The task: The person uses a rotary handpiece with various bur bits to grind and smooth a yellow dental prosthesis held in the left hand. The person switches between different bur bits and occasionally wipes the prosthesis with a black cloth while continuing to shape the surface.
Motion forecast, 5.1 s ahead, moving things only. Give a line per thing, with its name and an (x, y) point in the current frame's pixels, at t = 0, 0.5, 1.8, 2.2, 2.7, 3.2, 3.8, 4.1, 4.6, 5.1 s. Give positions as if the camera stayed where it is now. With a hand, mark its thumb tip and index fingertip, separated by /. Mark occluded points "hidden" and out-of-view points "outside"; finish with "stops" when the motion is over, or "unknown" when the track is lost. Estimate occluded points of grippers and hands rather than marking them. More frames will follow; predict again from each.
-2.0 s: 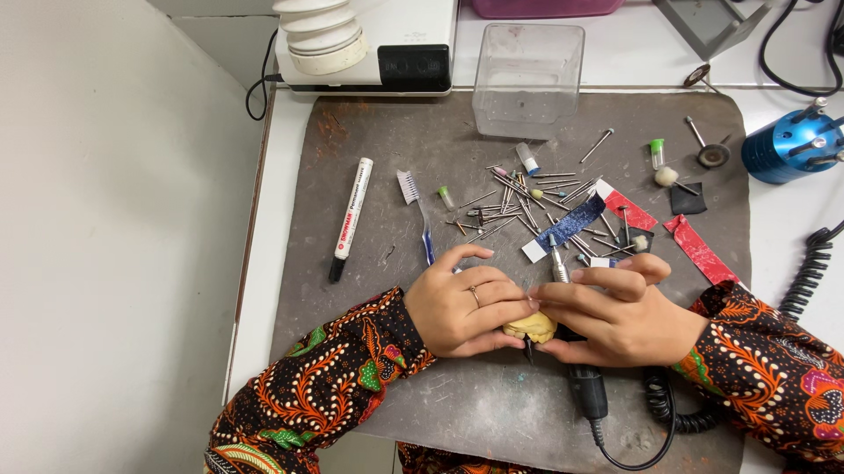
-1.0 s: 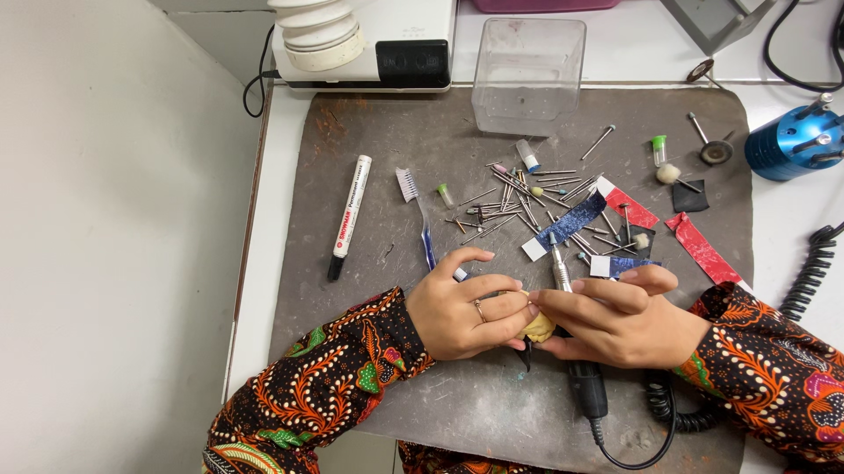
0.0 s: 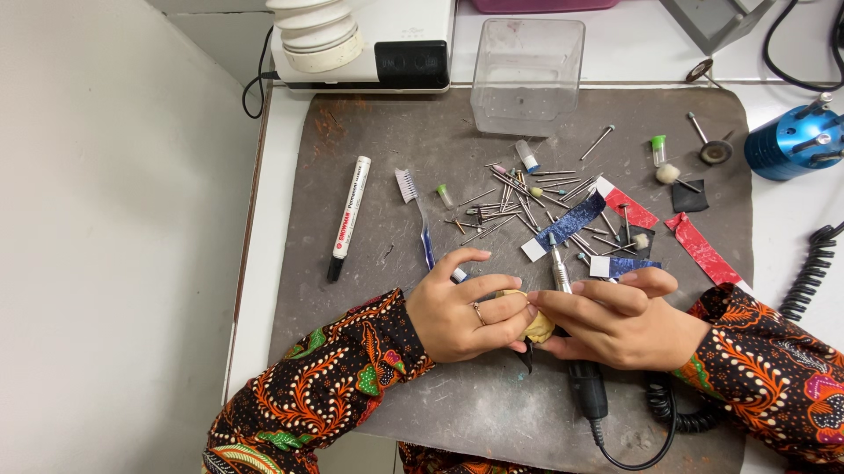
yellow dental cast: (537, 325) (537, 327) (534, 327) (532, 324) (533, 325) (533, 324) (533, 322) (535, 338) (547, 347) (549, 354)
black square sheet: (526, 357) (526, 357) (526, 354) (528, 351) (529, 349) (529, 349) (536, 351) (561, 316) (561, 304) (554, 310)
left hand: (523, 351)/(529, 313) (525, 351)/(529, 317) (520, 356)/(535, 305) (521, 350)/(534, 307) (521, 349)/(533, 309) (522, 344)/(533, 308) (521, 343)/(537, 298) (518, 340)/(532, 274) (514, 342)/(537, 294) (520, 337)/(530, 313)
right hand: (556, 337)/(549, 305) (554, 336)/(548, 306) (551, 340)/(553, 306) (550, 336)/(555, 307) (552, 335)/(554, 308) (551, 336)/(554, 305) (555, 336)/(559, 304) (564, 315)/(545, 297) (582, 318)/(531, 294) (561, 332)/(522, 292)

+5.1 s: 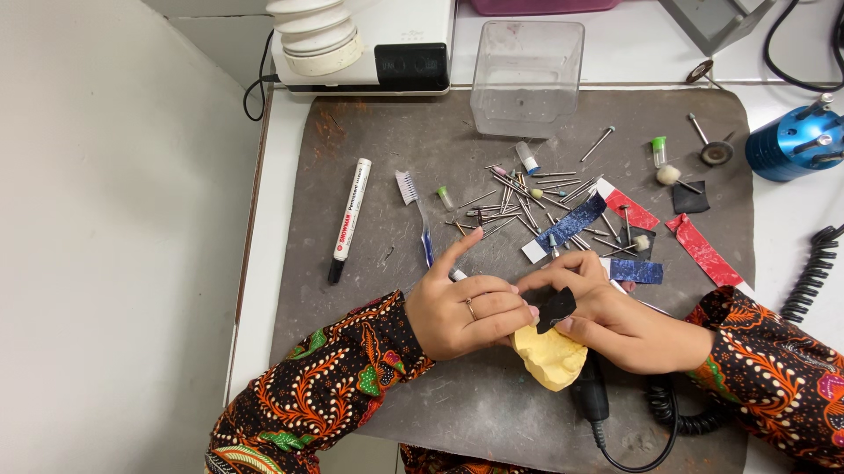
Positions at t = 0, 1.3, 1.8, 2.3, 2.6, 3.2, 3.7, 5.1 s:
yellow dental cast: (550, 354) (522, 336) (524, 342) (519, 344) (520, 345) (513, 337) (513, 334) (540, 328)
black square sheet: (555, 309) (553, 325) (556, 342) (551, 346) (553, 347) (565, 352) (569, 320) (537, 254)
left hand: (521, 338)/(531, 313) (515, 317)/(539, 299) (519, 328)/(538, 313) (519, 329)/(528, 318) (519, 329)/(530, 320) (511, 314)/(522, 314) (508, 312)/(522, 315) (520, 318)/(523, 295)
right hand: (562, 332)/(523, 292) (576, 320)/(553, 322) (587, 313)/(555, 323) (645, 288)/(557, 331) (641, 294)/(559, 333) (599, 323)/(567, 345) (596, 311)/(576, 307) (550, 322)/(569, 312)

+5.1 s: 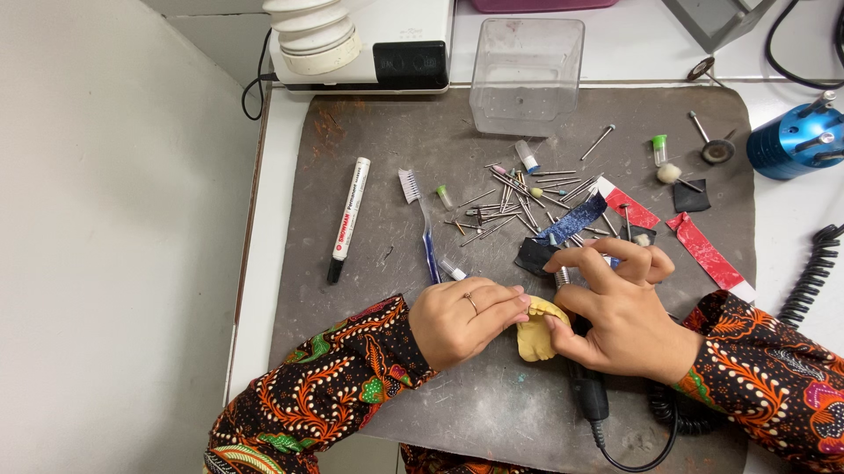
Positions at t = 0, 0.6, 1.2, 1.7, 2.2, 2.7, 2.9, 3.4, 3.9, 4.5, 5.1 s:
yellow dental cast: (539, 329) (541, 336) (540, 332) (542, 338) (538, 329) (543, 329) (543, 329) (544, 329) (544, 323) (528, 337) (519, 328)
small ivory tooth crown: hidden hidden hidden hidden (513, 307) (516, 319) (516, 320) (515, 319) (520, 327) (507, 302) (484, 275)
left hand: (518, 319)/(522, 297) (521, 318)/(523, 296) (522, 319)/(527, 301) (522, 322)/(528, 302) (514, 322)/(514, 293) (516, 333)/(519, 308) (515, 335)/(518, 308) (516, 335)/(519, 307) (520, 338)/(523, 312) (514, 314)/(509, 288) (493, 286)/(487, 260)
right hand: (549, 323)/(569, 312) (551, 324)/(568, 317) (550, 326)/(570, 319) (553, 331)/(572, 321) (559, 310)/(553, 302) (564, 310)/(549, 297) (563, 311)/(552, 300) (566, 311)/(553, 299) (561, 308)/(546, 292) (541, 326)/(537, 310) (550, 320)/(544, 299)

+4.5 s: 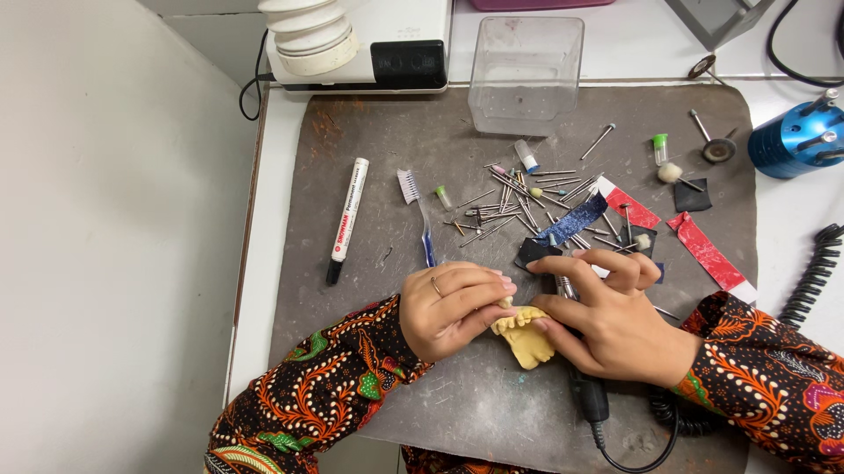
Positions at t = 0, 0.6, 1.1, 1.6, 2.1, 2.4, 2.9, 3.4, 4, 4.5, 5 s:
small ivory tooth crown: (505, 302) (483, 274) (477, 269) (478, 276) (509, 306) (516, 305) (519, 307) stops
black and silver rotary handpiece: (584, 366) (584, 366) (576, 347) (569, 352) (636, 360) (654, 367) (648, 362) (641, 362) stops
left hand: (513, 313)/(507, 287) (491, 285)/(485, 259) (484, 278)/(480, 251) (481, 284)/(479, 257) (511, 321)/(515, 291) (516, 321)/(520, 292) (518, 322)/(518, 297) (519, 324)/(522, 302) stops
right hand: (540, 325)/(536, 309) (550, 319)/(544, 297) (550, 320)/(544, 300) (585, 335)/(538, 327) (591, 364)/(577, 298) (602, 378)/(586, 315) (591, 355)/(577, 321) (583, 353)/(566, 323) stops

